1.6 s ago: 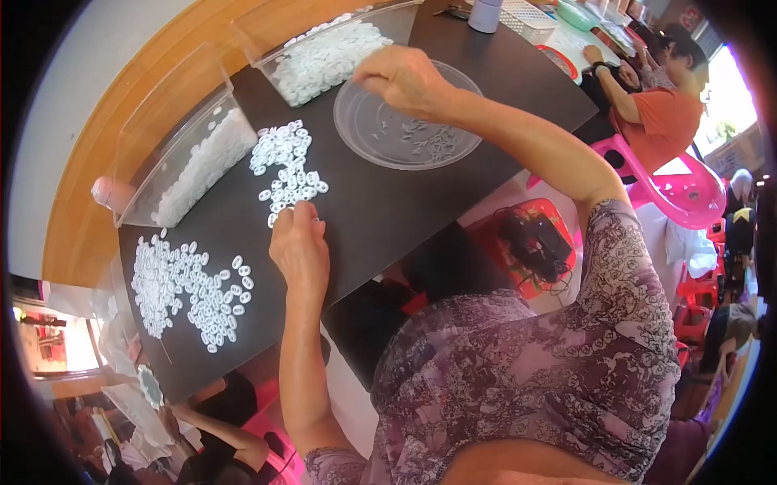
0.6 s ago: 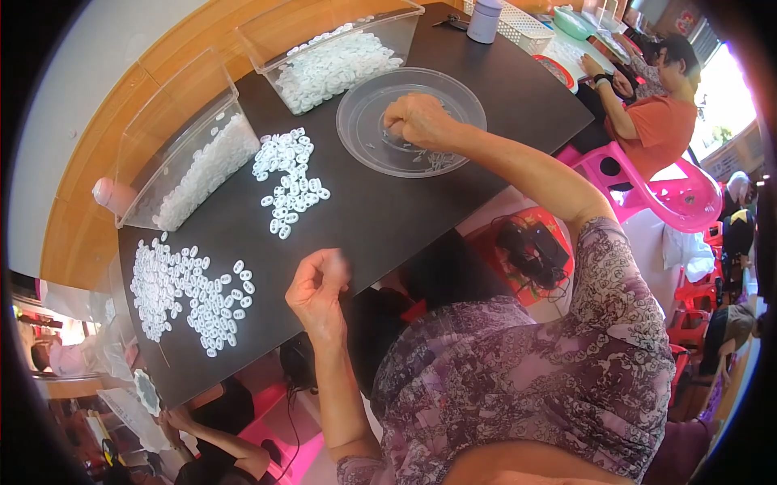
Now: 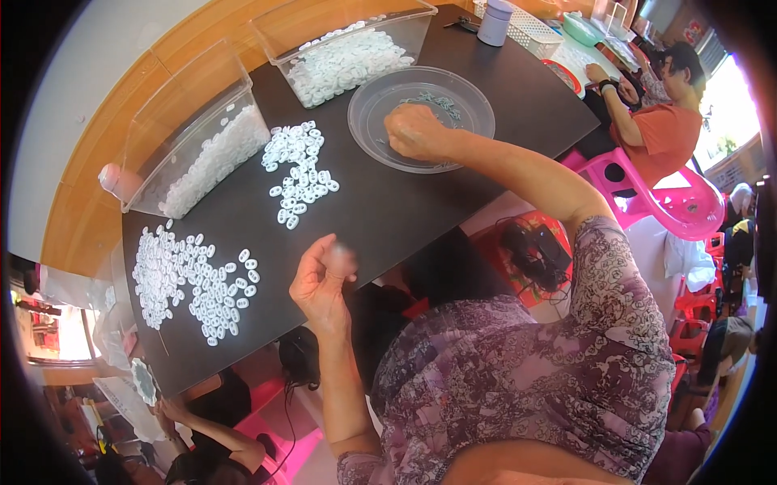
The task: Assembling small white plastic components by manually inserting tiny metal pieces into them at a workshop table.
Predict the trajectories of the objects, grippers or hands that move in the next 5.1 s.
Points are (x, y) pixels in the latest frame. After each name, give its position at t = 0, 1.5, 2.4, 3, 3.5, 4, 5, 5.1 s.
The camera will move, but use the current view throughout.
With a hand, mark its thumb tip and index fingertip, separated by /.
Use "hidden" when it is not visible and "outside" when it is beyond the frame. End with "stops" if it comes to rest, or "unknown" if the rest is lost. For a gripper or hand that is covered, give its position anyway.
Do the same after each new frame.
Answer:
white oval plastic piece: hidden (343, 271) (325, 277) (318, 280) (310, 273) (306, 278) (316, 276) (316, 277)
white oval plastic piece: (333, 186) (333, 186) (333, 186) (333, 186) (333, 186) (327, 208) (315, 266) (316, 267)
tiny metal pin: hidden (345, 268) (328, 273) (320, 270) (314, 267) (310, 270) hidden hidden
left hand: (340, 250)/(337, 243) (346, 271)/(346, 268) (324, 276)/(327, 272) (321, 279)/(320, 277) (309, 275)/(308, 269) (304, 277)/(304, 271) (314, 275)/(314, 270) (312, 275)/(313, 271)
right hand: (396, 136)/(399, 135) (352, 272)/(350, 262) (336, 269)/(336, 262) (330, 283)/(333, 275) (323, 254)/(321, 249) (342, 182)/(342, 178) (327, 262)/(325, 256) (327, 264)/(324, 258)

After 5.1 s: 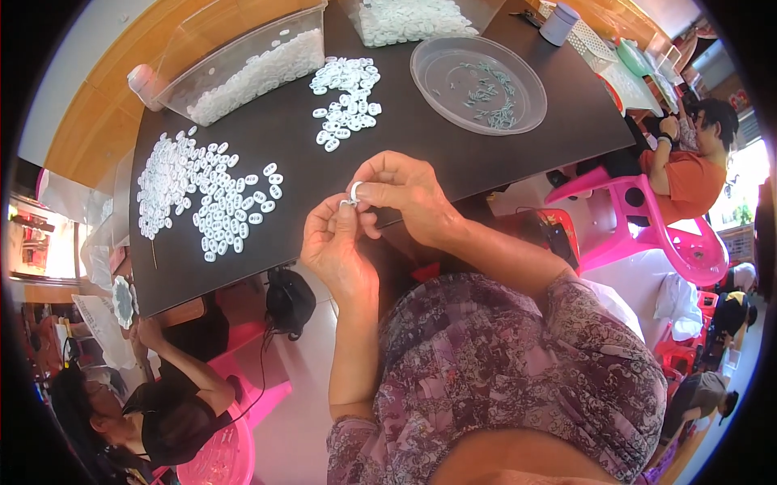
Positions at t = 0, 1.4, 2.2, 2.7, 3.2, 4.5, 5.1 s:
white oval plastic piece: (347, 204) (354, 212) (353, 215) (349, 215) (356, 210) (355, 219) (354, 225)
white oval plastic piece: (354, 189) (355, 195) (351, 205) (348, 206) (355, 204) (351, 212) (350, 218)
left hand: (344, 201)/(346, 197) (353, 212)/(352, 203) (351, 215)/(346, 203) (343, 213)/(335, 199) (346, 212)/(346, 198) (343, 221)/(338, 204) (343, 228)/(339, 210)
right hand: (365, 190)/(362, 185) (370, 192)/(362, 188) (364, 201)/(359, 200) (364, 218)/(356, 201) (369, 213)/(359, 195) (363, 223)/(354, 203) (365, 228)/(353, 205)

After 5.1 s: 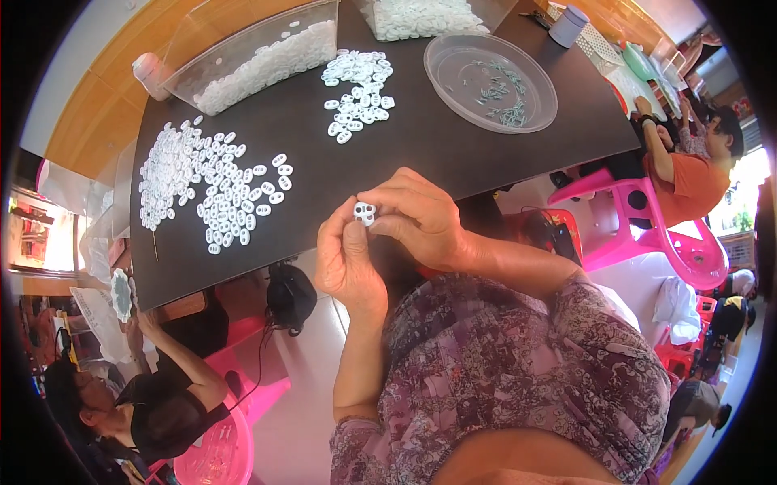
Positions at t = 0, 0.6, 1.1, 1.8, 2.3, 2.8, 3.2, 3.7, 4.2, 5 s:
white oval plastic piece: (367, 219) (365, 221) (367, 225) (364, 224) (368, 224) (363, 215) (417, 114) hidden hidden hidden
white oval plastic piece: (364, 211) (360, 212) (362, 218) (363, 218) (366, 219) (363, 209) (419, 109) hidden hidden hidden
left hand: (355, 222)/(351, 203) (354, 223)/(351, 206) (354, 228)/(348, 208) (351, 230)/(351, 211) (353, 231)/(355, 216) (351, 220)/(353, 200) (334, 171)/(332, 154) (329, 156)/(336, 144) (336, 141)/(333, 130) (380, 127)/(382, 120)
right hand: (377, 223)/(368, 198) (369, 227)/(365, 200) (370, 232)/(365, 202) (369, 229)/(365, 204) (374, 225)/(370, 207) (373, 217)/(370, 196) (424, 120)/(423, 101) outside outside (413, 47)/(412, 43)

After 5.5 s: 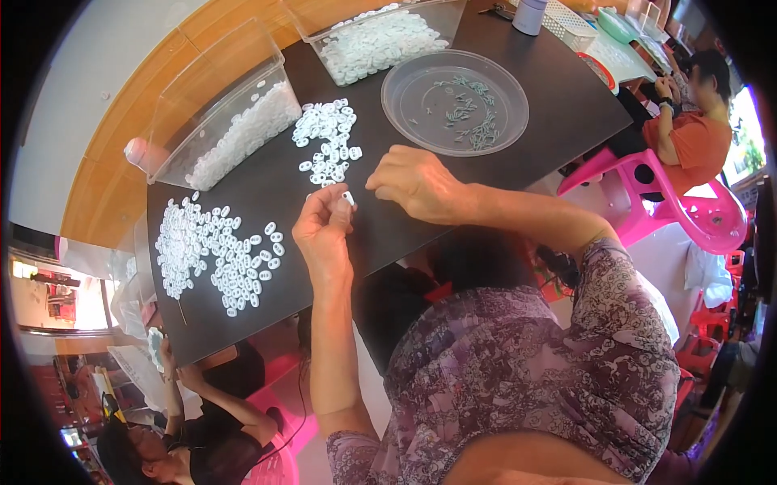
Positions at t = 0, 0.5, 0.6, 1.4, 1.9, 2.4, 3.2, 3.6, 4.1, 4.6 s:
white oval plastic piece: (348, 199) (366, 226) (362, 226) (371, 230) (376, 229) (375, 232) (376, 233) (375, 235) (366, 239) (372, 245)
left hand: (349, 198)/(347, 189) (360, 223)/(355, 219) (354, 223)/(347, 216) (373, 232)/(364, 221) (378, 231)/(370, 221) (379, 233)/(371, 222) (378, 234)/(369, 221) (376, 235)/(368, 221) (367, 237)/(365, 230) (373, 245)/(369, 237)
right hand: (382, 190)/(377, 184) (374, 224)/(373, 226) (374, 223)/(373, 227) (428, 112)/(427, 112) (420, 118)/(424, 119) (428, 112)/(418, 108) (434, 114)/(421, 107) (436, 119)/(425, 111) (388, 227)/(376, 213) (383, 241)/(373, 226)

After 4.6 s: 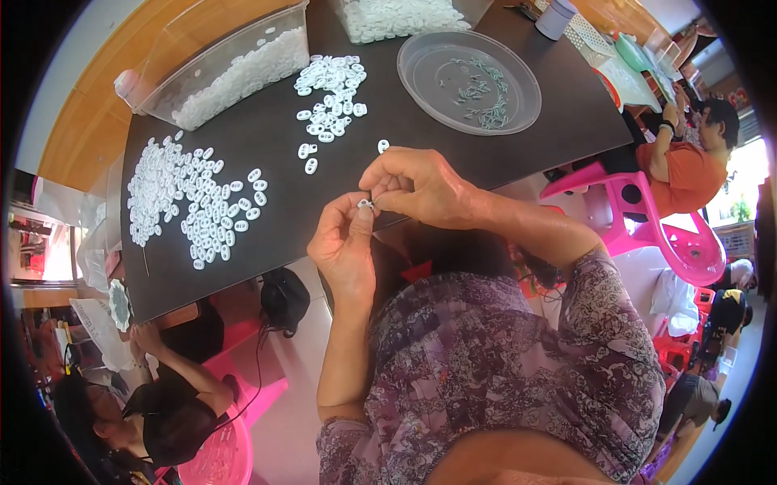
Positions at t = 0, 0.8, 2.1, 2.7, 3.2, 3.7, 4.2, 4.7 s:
white oval plastic piece: (365, 205) (355, 208) (341, 209) (344, 211) stops
white oval plastic piece: (384, 145) (384, 145) (361, 183) (351, 193) (357, 196) (350, 195) stops
tiny metal pin: (370, 196) (360, 202) (344, 200) (347, 202) (348, 204) stops
left hand: (367, 204)/(364, 196) (356, 207)/(354, 200) (340, 206)/(338, 196) unknown
right hand: (378, 203)/(370, 185) (372, 196)/(366, 183) (368, 182)/(363, 178) (359, 190)/(348, 185) (360, 186)/(353, 191) (356, 191)/(346, 190) stops

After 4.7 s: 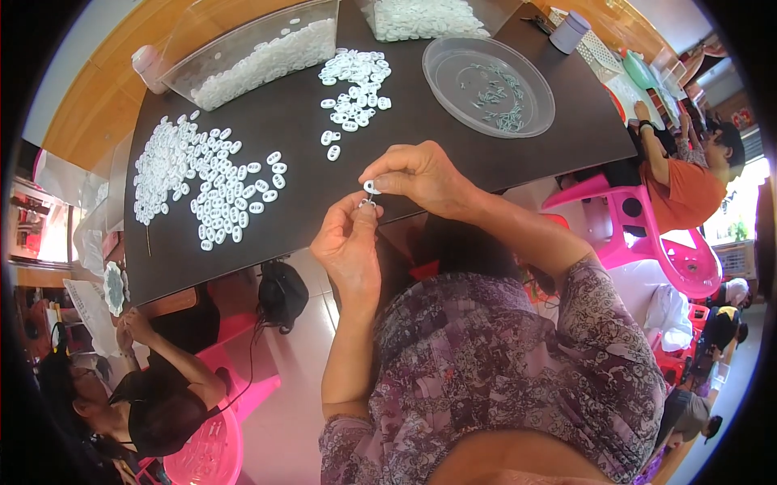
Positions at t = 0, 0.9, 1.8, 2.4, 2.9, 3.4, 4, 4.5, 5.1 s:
white oval plastic piece: (367, 204) (366, 201) (363, 198) (367, 194) (366, 199) (362, 204) (352, 205) (359, 216) (351, 216)
white oval plastic piece: (370, 187) (365, 191) (365, 191) (364, 188) (365, 191) (361, 196) (352, 196) (358, 209) (350, 210)
left hand: (367, 203)/(367, 194) (368, 201)/(357, 187) (362, 196)/(351, 181) (357, 196)/(352, 181) (358, 197)/(352, 185) (351, 203)/(345, 185) (337, 206)/(340, 192) (342, 223)/(344, 207) (339, 222)/(344, 214)
right hand: (378, 185)/(368, 181) (376, 189)/(370, 186) (379, 204)/(366, 188) (375, 200)/(366, 177) (375, 201)/(366, 178) (371, 212)/(364, 186) (361, 213)/(355, 188) (360, 220)/(364, 201) (358, 214)/(357, 203)

